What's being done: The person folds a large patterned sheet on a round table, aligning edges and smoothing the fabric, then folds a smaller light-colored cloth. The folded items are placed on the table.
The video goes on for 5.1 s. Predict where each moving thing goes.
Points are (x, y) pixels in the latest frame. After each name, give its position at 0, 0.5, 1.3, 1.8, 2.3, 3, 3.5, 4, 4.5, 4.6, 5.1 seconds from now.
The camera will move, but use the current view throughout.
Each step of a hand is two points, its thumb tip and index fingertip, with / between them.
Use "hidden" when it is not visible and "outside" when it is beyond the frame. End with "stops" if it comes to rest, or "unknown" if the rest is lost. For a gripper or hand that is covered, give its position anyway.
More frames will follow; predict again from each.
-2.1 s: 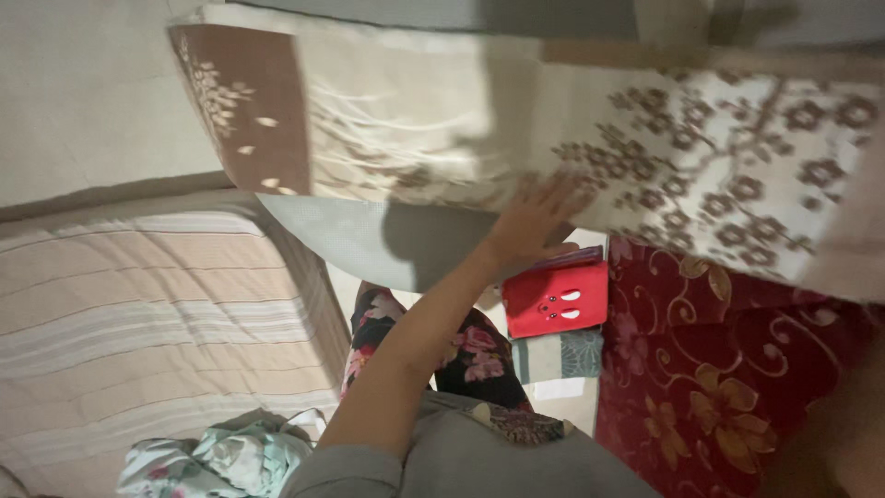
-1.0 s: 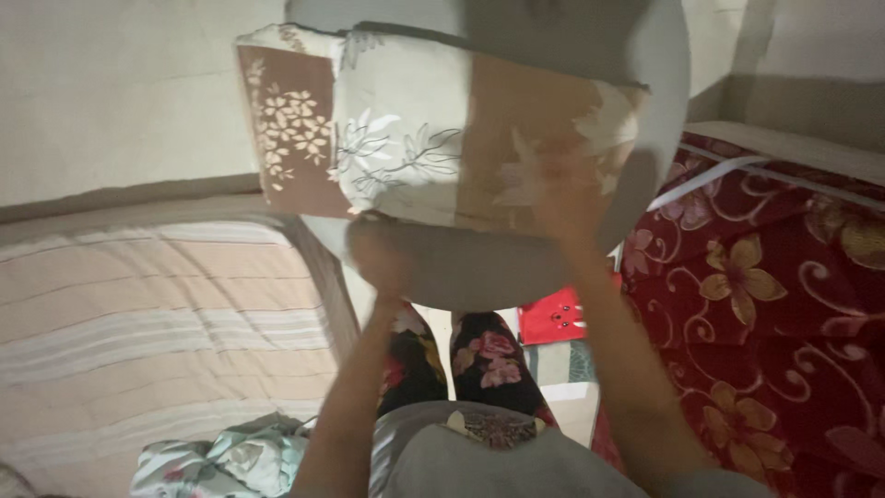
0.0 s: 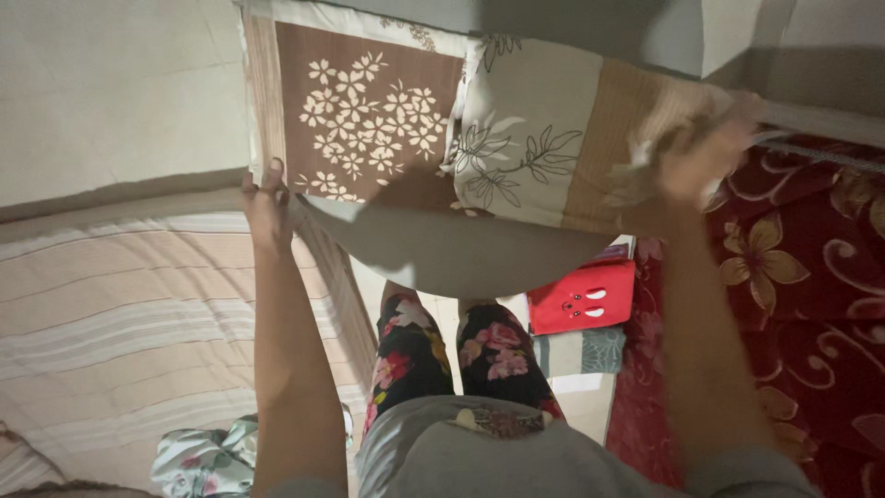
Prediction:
brown and cream floral sheet: (477, 131) (499, 143) (524, 136) (519, 139) (515, 124) (531, 127) (528, 128) (545, 135) (493, 122) (494, 118) (468, 122)
left hand: (278, 167)/(261, 159) (287, 180)/(281, 173) (324, 89)/(310, 95) (284, 47)/(274, 35) (350, 58)/(307, 11) (375, 124)/(382, 84) (349, 165)/(336, 127) (366, 163)/(351, 126) (394, 125)/(360, 90) (397, 130)/(359, 88) (321, 132)/(300, 92)
right hand: (675, 130)/(724, 105) (539, 137)/(558, 92) (497, 139)/(522, 106) (494, 138)/(517, 106) (488, 125)/(512, 91) (468, 113)/(489, 68) (510, 156)/(539, 108) (568, 176)/(616, 121) (408, 237)/(396, 213) (426, 227)/(421, 202) (586, 169)/(596, 149)

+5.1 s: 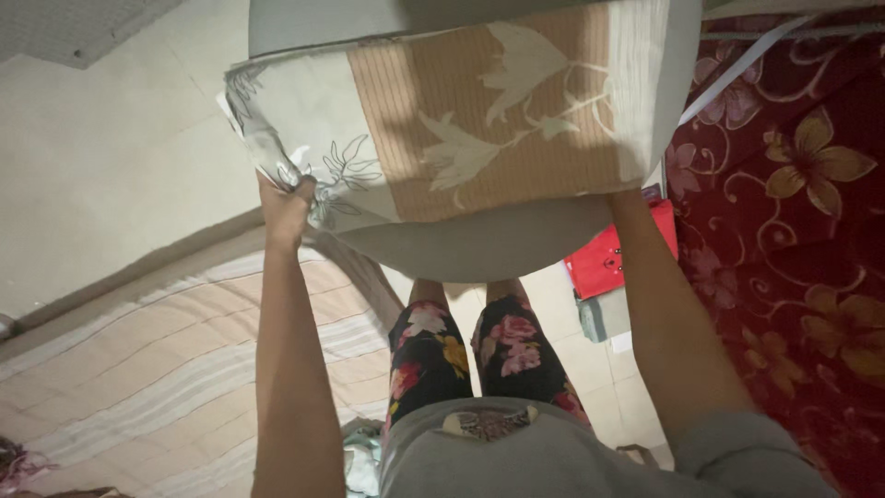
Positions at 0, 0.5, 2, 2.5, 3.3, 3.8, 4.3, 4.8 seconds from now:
brown and cream floral sheet: (449, 122) (472, 117) (509, 125) (498, 121) (494, 128) (459, 138) (439, 150) (449, 145)
left hand: (310, 179)/(282, 148) (329, 187)/(272, 153) (418, 170)/(394, 145) (431, 161)/(390, 125) (354, 167)/(297, 158) (273, 169)/(254, 179) (364, 151)/(335, 157) (398, 190)/(360, 139)
right hand: (594, 128)/(600, 102) (613, 141)/(617, 116) (701, 149)/(690, 131) (684, 156)/(677, 140) (713, 130)/(740, 108) (578, 46)/(576, 36) (573, 45)/(566, 44) (636, 41)/(634, 57)

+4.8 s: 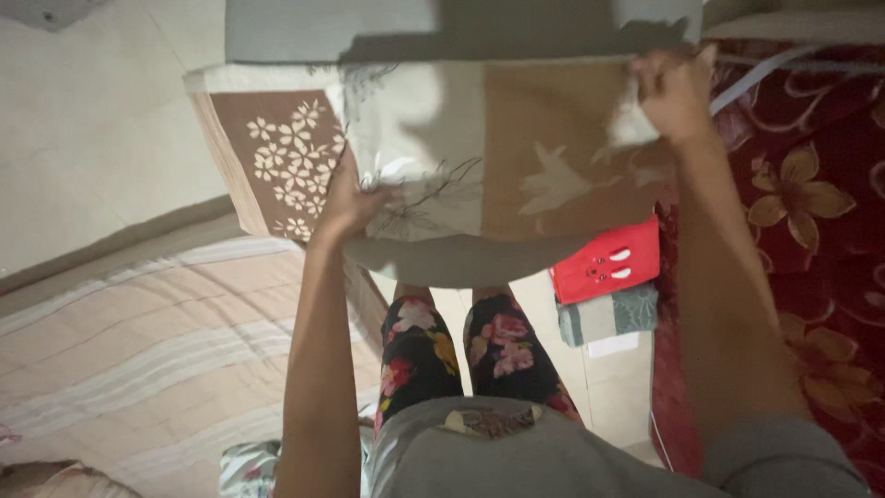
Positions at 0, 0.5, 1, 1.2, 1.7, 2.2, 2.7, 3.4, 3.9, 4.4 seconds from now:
brown and cream floral sheet: (449, 149) (456, 146) (440, 147) (450, 144) (435, 141) (475, 171) (480, 131) (467, 131) (461, 132) (456, 136)
left hand: (395, 191)/(360, 135) (428, 189)/(403, 157) (397, 173)/(365, 147) (500, 152)/(495, 110) (406, 143)/(342, 136) (483, 251)/(483, 205) (390, 169)/(373, 154) (314, 188)/(299, 178) (301, 170)/(263, 154) (410, 116)/(406, 66)
right hand: (640, 66)/(636, 81) (705, 44)/(700, 78) (663, 66)/(695, 48) (526, 139)/(545, 103) (638, 116)/(670, 79) (473, 172)/(482, 141) (643, 111)/(657, 85) (600, 175)/(605, 154) (610, 182)/(618, 167) (501, 108)/(510, 56)

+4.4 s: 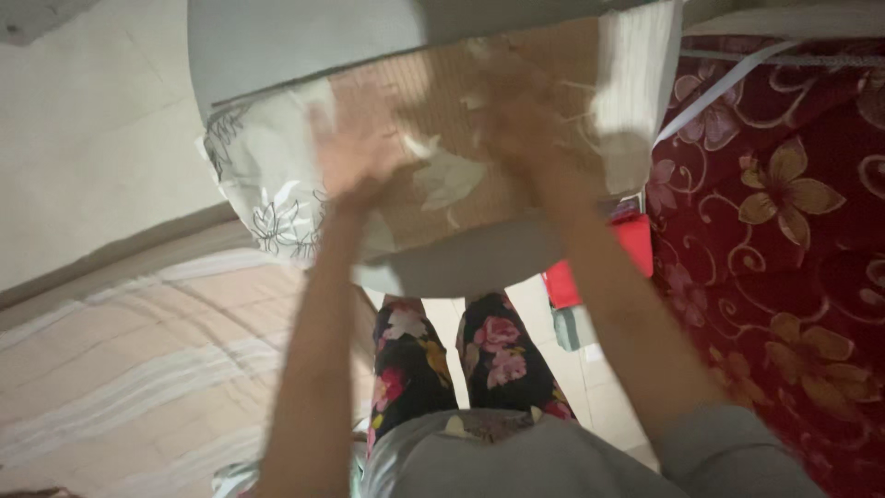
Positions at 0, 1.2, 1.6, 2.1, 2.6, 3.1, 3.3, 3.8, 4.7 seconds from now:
brown and cream floral sheet: (436, 145) (420, 149) (427, 184) (426, 250) (469, 151) (412, 150) (419, 154) (391, 154) (404, 165)
left hand: (389, 126)/(382, 77) (416, 140)/(402, 91) (479, 147)/(459, 105) (442, 299)/(456, 261) (486, 192)/(480, 152) (500, 285)/(488, 254) (453, 250)/(431, 234) (345, 202)/(336, 205) (330, 201)/(320, 197)
right hand: (479, 116)/(485, 65) (603, 114)/(638, 89) (552, 209)/(573, 140) (476, 254)/(505, 221) (564, 230)/(611, 149) (333, 238)/(319, 202) (400, 136)/(386, 105) (502, 134)/(521, 134) (422, 80)/(433, 46)

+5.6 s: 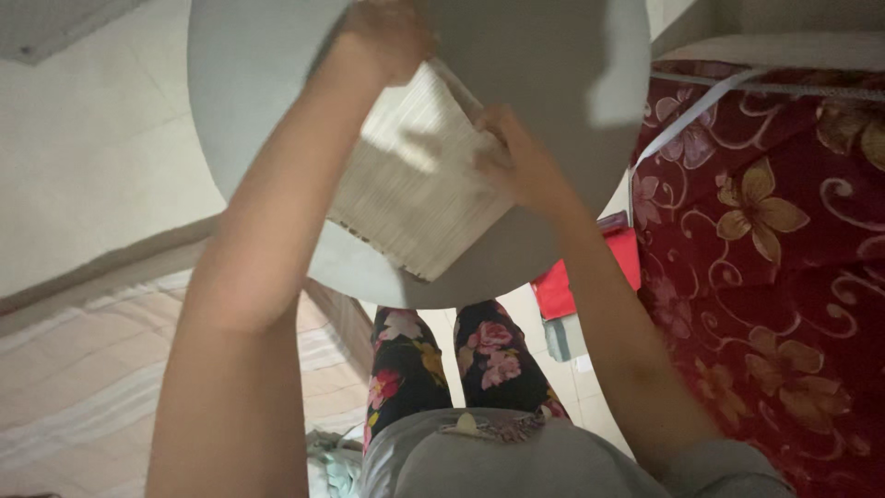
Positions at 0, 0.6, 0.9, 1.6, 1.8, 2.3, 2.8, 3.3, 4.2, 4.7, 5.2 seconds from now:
brown and cream floral sheet: (412, 173) (403, 161) (409, 167) (414, 136) (421, 139) (421, 131) (418, 131) (412, 131) (430, 147) (479, 222) (522, 283)
left hand: (410, 54)/(428, 60) (412, 64)/(401, 51) unknown
right hand: (477, 162)/(485, 125) (508, 164)/(523, 174) (517, 165)/(527, 155) (402, 243)/(409, 199) (415, 248)/(419, 206) (425, 238)/(419, 209) (443, 188)/(469, 147) (507, 139)/(543, 119) (514, 150)/(499, 143) (551, 281)/(557, 241) (564, 344)/(581, 306)

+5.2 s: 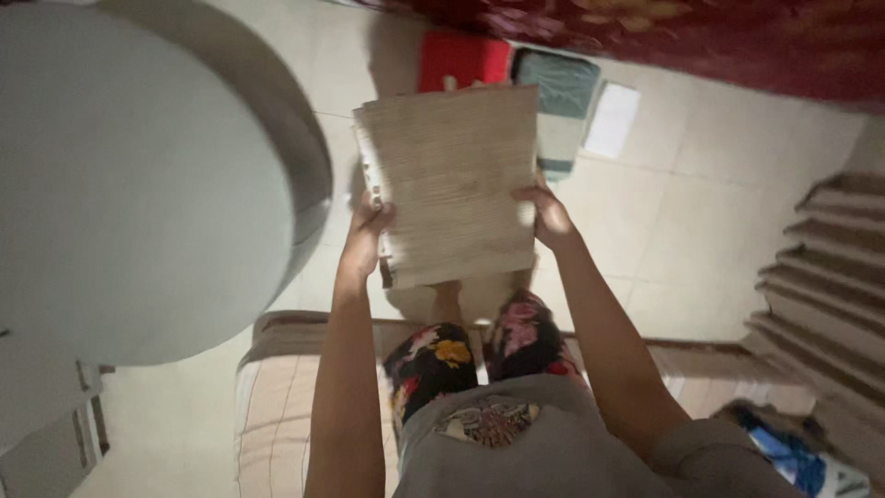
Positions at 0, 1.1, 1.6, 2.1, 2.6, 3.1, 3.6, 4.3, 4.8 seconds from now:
brown and cream floral sheet: (449, 183) (388, 149) (380, 168) (389, 162) (459, 188) hidden hidden hidden hidden
mint green floral cloth: (400, 377) (400, 377) (400, 377) (400, 377) (400, 377) (400, 377) (400, 377) outside (365, 273)
left hand: (394, 204)/(381, 180) (345, 186)/(339, 179) (342, 206)/(320, 184) (362, 197)/(336, 177) (404, 220)/(380, 205) (407, 302)/(374, 293) outside (393, 419)/(370, 419) (409, 245)/(366, 228)
right hand: (521, 196)/(526, 162) (432, 156)/(431, 136) (400, 166)/(417, 138) (407, 175)/(408, 148) (422, 209)/(418, 179) (426, 262)/(401, 237) (415, 453)/(378, 458) (371, 375)/(366, 386) (444, 209)/(402, 163)

